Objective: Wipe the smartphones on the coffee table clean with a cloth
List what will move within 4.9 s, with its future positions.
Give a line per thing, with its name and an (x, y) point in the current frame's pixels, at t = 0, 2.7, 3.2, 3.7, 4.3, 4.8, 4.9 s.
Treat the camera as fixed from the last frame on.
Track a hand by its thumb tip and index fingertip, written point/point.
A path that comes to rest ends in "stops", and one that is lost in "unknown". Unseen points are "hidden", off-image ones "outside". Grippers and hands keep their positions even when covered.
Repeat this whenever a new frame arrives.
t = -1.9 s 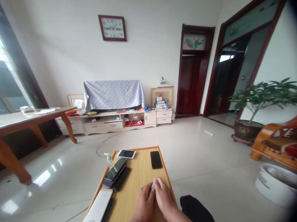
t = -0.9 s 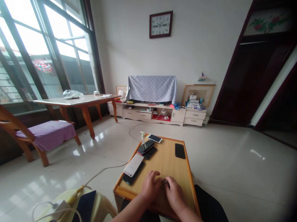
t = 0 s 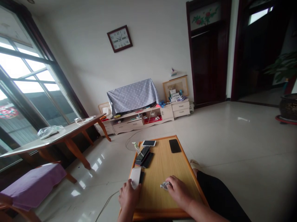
white smartphone with exposed battery: (149, 143) (148, 142) (152, 134) (160, 154) (166, 172) (164, 174) (160, 174)
small crumpled white cloth: (165, 185) hidden hidden (168, 167) (172, 172) (171, 176) (173, 175)
left hand: (138, 184)/(131, 181) (153, 139)/(153, 137) (150, 130)/(149, 128) (150, 148)/(151, 148) (149, 166)/(157, 171) (154, 174)/(157, 176) (155, 176)/(153, 174)

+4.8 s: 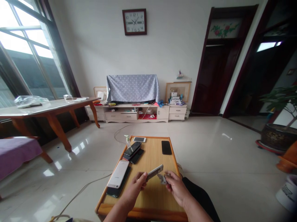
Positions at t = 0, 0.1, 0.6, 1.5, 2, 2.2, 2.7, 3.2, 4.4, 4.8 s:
small crumpled white cloth: (162, 179) (164, 178) (162, 178) (156, 180) (162, 168) (158, 165) (154, 167) (150, 170) (149, 169) (151, 166)
left hand: (146, 174)/(147, 176) (147, 176)/(144, 172) (149, 189)/(145, 172) (150, 190)/(149, 178) (148, 182)/(146, 170) stops
right hand: (165, 175)/(164, 174) (165, 175)/(164, 175) (164, 178)/(163, 179) (158, 181)/(158, 179) (165, 167)/(165, 167) (161, 165)/(159, 164) (155, 171)/(154, 165) (148, 177)/(148, 170) (149, 177)/(148, 170) (149, 171)/(147, 167)

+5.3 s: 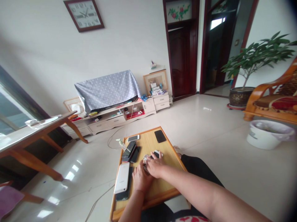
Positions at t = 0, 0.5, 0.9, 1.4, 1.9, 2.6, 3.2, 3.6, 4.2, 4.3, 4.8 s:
small crumpled white cloth: (146, 159) (156, 154) (154, 156) (150, 163) (150, 160) (151, 156) (145, 162) (144, 162) (148, 162) (148, 163) (148, 165)
left hand: (150, 172)/(143, 162) (151, 172)/(143, 162) (150, 172)/(144, 164) (151, 172)/(148, 164) (151, 173)/(149, 165) (149, 172)/(143, 163) (149, 173)/(142, 162) (148, 173)/(141, 162) (148, 173)/(143, 163) (149, 173)/(143, 164) (149, 174)/(145, 165)
right hand: (146, 165)/(144, 160) (156, 162)/(153, 159) (155, 165)/(152, 161) (153, 167)/(148, 167) (155, 155)/(153, 149) (148, 165)/(148, 159) (145, 169)/(143, 163) (144, 169)/(141, 163) (150, 170)/(149, 163) stops

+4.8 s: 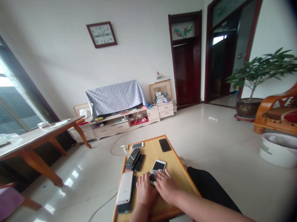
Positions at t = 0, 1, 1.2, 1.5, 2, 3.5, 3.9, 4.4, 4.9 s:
small crumpled white cloth: (154, 173) (154, 172) (155, 166) (154, 173) (152, 165) (151, 171) (159, 163) (161, 165) (159, 172)
right hand: (156, 180)/(154, 174) (156, 179)/(152, 174) (156, 175)/(154, 171) (151, 184)/(146, 178) (152, 171)/(149, 167) (151, 179)/(148, 172) (160, 172)/(157, 166) (163, 173)/(159, 168) (162, 179)/(158, 175)

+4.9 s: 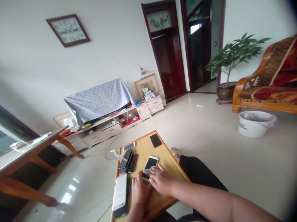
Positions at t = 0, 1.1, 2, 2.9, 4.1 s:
small crumpled white cloth: (148, 171) (144, 175) (144, 166) (143, 172) (144, 166)
right hand: (151, 178)/(147, 174) (142, 184)/(139, 178) (146, 171)/(143, 167) (142, 182)/(139, 176) (144, 176)/(143, 169)

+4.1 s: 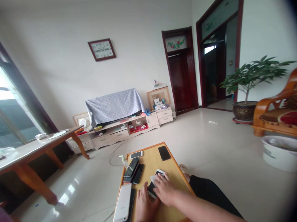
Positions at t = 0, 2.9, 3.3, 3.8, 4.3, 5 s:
white smartphone with exposed battery: (157, 183) (152, 173) stops
small crumpled white cloth: (154, 178) hidden (148, 182) (147, 180) (147, 178) (144, 173)
left hand: (155, 196)/(148, 183) (149, 186)/(145, 177) (149, 187)/(145, 177) stops

